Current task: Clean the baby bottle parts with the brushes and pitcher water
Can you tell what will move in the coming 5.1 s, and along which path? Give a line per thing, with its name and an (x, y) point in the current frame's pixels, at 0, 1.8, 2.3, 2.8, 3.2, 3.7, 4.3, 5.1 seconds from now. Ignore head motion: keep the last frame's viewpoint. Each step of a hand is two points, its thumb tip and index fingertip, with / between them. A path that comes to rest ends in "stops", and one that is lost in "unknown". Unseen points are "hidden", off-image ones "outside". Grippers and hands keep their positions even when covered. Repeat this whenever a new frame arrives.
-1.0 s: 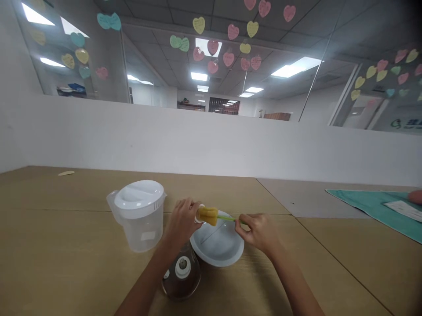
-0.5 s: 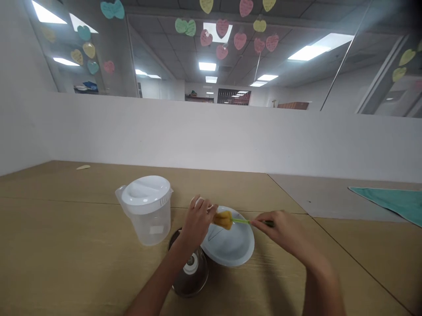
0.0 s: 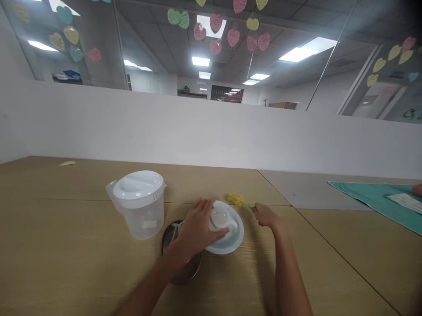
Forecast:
yellow sponge brush with green handle: (247, 205) (248, 235) stops
clear baby bottle with white handles: (221, 221) (225, 274) stops
thin wire straw brush: hidden (215, 212) (217, 212) (245, 200) (269, 206) (283, 223) (277, 212) (265, 215)
bottle straw with disc and weighted ball: (175, 232) (175, 232) (171, 249) (170, 253) (181, 217) (221, 217) (221, 215) (227, 214)
left hand: (227, 230)/(221, 203) (214, 241)/(208, 243) (183, 229)/(180, 231) (177, 232)/(178, 227) (174, 219)/(175, 222) (216, 222)/(222, 228) (221, 218)/(226, 223) (220, 218)/(222, 225)
right hand: (256, 210)/(254, 216) (230, 204)/(225, 202) (213, 205)/(213, 217) (235, 195)/(233, 208) (245, 194)/(243, 208) (260, 203)/(251, 226) (265, 193)/(251, 219) (246, 197)/(241, 219)

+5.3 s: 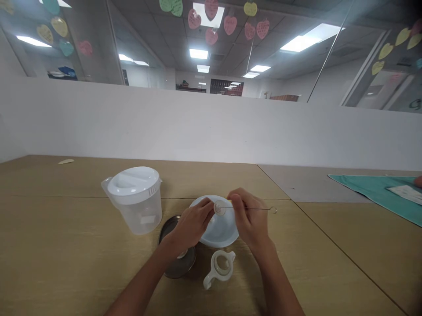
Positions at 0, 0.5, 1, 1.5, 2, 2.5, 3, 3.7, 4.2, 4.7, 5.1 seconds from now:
thin wire straw brush: (241, 208) (225, 213) (229, 212) (252, 207) (279, 202) (254, 200) (228, 203) (222, 214) (213, 228) stops
bottle straw with disc and weighted ball: (218, 209) (219, 214) (222, 215) (211, 204) (238, 212) (217, 226) (217, 202) (232, 230) (232, 249) (225, 265) (225, 265)
white bottle collar ring: (182, 254) (182, 254) (182, 254) (182, 254) (182, 254) (182, 254) (182, 254) (182, 254) (182, 254) (177, 241) (207, 209)
clear silicone nipple: (180, 246) (180, 246) (180, 246) (180, 246) (180, 246) (180, 246) (180, 246) (180, 246) (180, 246) (177, 237) (199, 227)
left hand: (214, 211)/(219, 213) (219, 218)/(221, 225) (219, 217)/(219, 227) (215, 209)/(216, 218) (230, 214)/(236, 220) (212, 227)/(216, 227) (216, 204)/(219, 210) (227, 236)/(233, 242) (183, 236)/(180, 233) (176, 236)/(178, 236) (205, 213)/(209, 216)
right hand: (233, 196)/(229, 208) (226, 207)/(221, 219) (238, 203)/(230, 211) (217, 199)/(218, 205) (340, 188)/(324, 204) (265, 184)/(265, 193) (234, 198)/(235, 205) (225, 239)/(223, 232) (226, 259)/(225, 242) (207, 254)/(212, 227) (204, 216)/(200, 210)

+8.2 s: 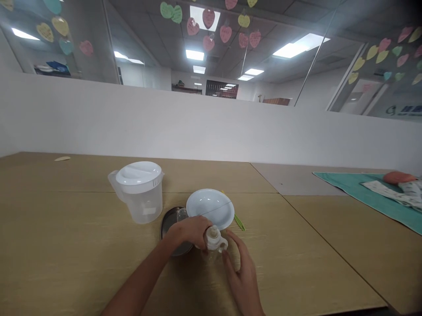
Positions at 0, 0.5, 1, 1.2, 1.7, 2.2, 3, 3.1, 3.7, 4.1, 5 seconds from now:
clear plastic bottle cap: (181, 214) (181, 214) (181, 214) (181, 214) (184, 214) (195, 219) (219, 228) (219, 229) (217, 232) (212, 230) (216, 222)
left hand: (206, 255)/(210, 240) (206, 254)/(209, 240) (207, 253)/(210, 235) (208, 251)/(210, 235) (184, 222)/(183, 212) unknown
right hand: (226, 253)/(226, 237) (218, 240)/(216, 224) (210, 238)/(216, 231) (211, 238)/(216, 230) (209, 250)/(224, 227) (210, 249)/(222, 228) (211, 249)/(224, 228) (211, 250)/(224, 228) (211, 248)/(221, 229) (222, 240)/(224, 222) (216, 229)/(218, 232)

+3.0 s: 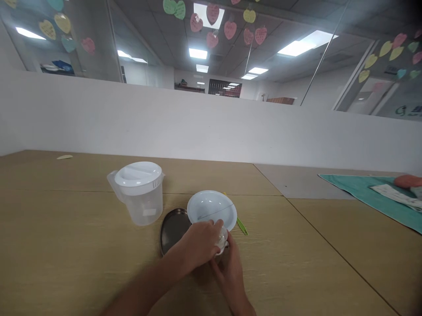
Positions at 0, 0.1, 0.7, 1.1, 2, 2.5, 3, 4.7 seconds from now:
clear baby bottle with white handles: (221, 248) (221, 249) (220, 250) (212, 251) (215, 250) (215, 248) (215, 249) (207, 250)
white bottle collar ring: (222, 241) (222, 241) (220, 243) (214, 240) (216, 247) (217, 243) (217, 243) (210, 243)
clear plastic bottle cap: (222, 234) (221, 236) (219, 239) (214, 238) (218, 229) (228, 207) (209, 207) (209, 207)
left hand: (218, 252)/(220, 233) (217, 252)/(221, 233) (214, 253)/(220, 232) (208, 258)/(221, 219) (208, 256)/(209, 245) (212, 258)/(218, 244) (211, 260)/(217, 244) (205, 260)/(212, 243)
right hand: (212, 255)/(226, 233) (212, 256)/(226, 234) (212, 254)/(223, 234) (225, 248)/(226, 228) (218, 236)/(220, 238) (235, 221)/(228, 206) (219, 216)/(219, 208) (212, 252)/(212, 242)

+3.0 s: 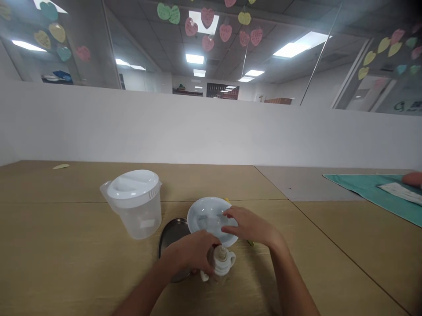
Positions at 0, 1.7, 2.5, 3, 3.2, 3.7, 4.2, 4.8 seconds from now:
clear baby bottle with white handles: (220, 268) (211, 269) (220, 274) (217, 270) stops
bottle straw with disc and weighted ball: hidden hidden hidden (221, 249) (224, 227) (211, 204) (215, 220) (215, 220)
white bottle collar ring: (222, 260) (214, 260) (221, 264) (229, 234) (236, 217) (263, 198) (229, 208) (217, 219)
clear silicone nipple: (223, 253) hidden hidden (234, 233) (244, 216) (275, 199) (238, 205) (223, 214)
left hand: (216, 281)/(222, 261) (208, 281)/(216, 259) (212, 288)/(217, 262) (225, 287)/(234, 247) (229, 231)/(231, 235) (210, 209)/(213, 213) (207, 220)/(205, 206) (228, 231)/(224, 205)
right hand: (223, 228)/(222, 218) (216, 272)/(216, 259) (225, 249)/(225, 254) (243, 231)/(229, 233) (258, 221)/(246, 215) (283, 206)/(280, 199) (242, 207)/(238, 202) (225, 208)/(215, 207)

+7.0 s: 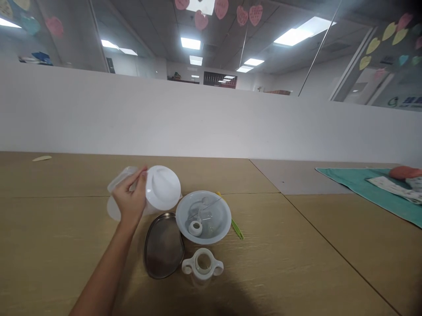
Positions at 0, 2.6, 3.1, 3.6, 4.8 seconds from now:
yellow sponge brush with green handle: (233, 224) (233, 224) (233, 224) (235, 223) (227, 208)
clear plastic bottle cap: (196, 213) (196, 213) (196, 213) (196, 213) (204, 207)
clear pitcher with white lid: (146, 191) (122, 198) (124, 204) (113, 207) (113, 207)
left hand: (146, 174)/(144, 167) (84, 174)/(84, 167) (83, 176)/(92, 180) (115, 187)/(108, 170) (199, 200)/(202, 207)

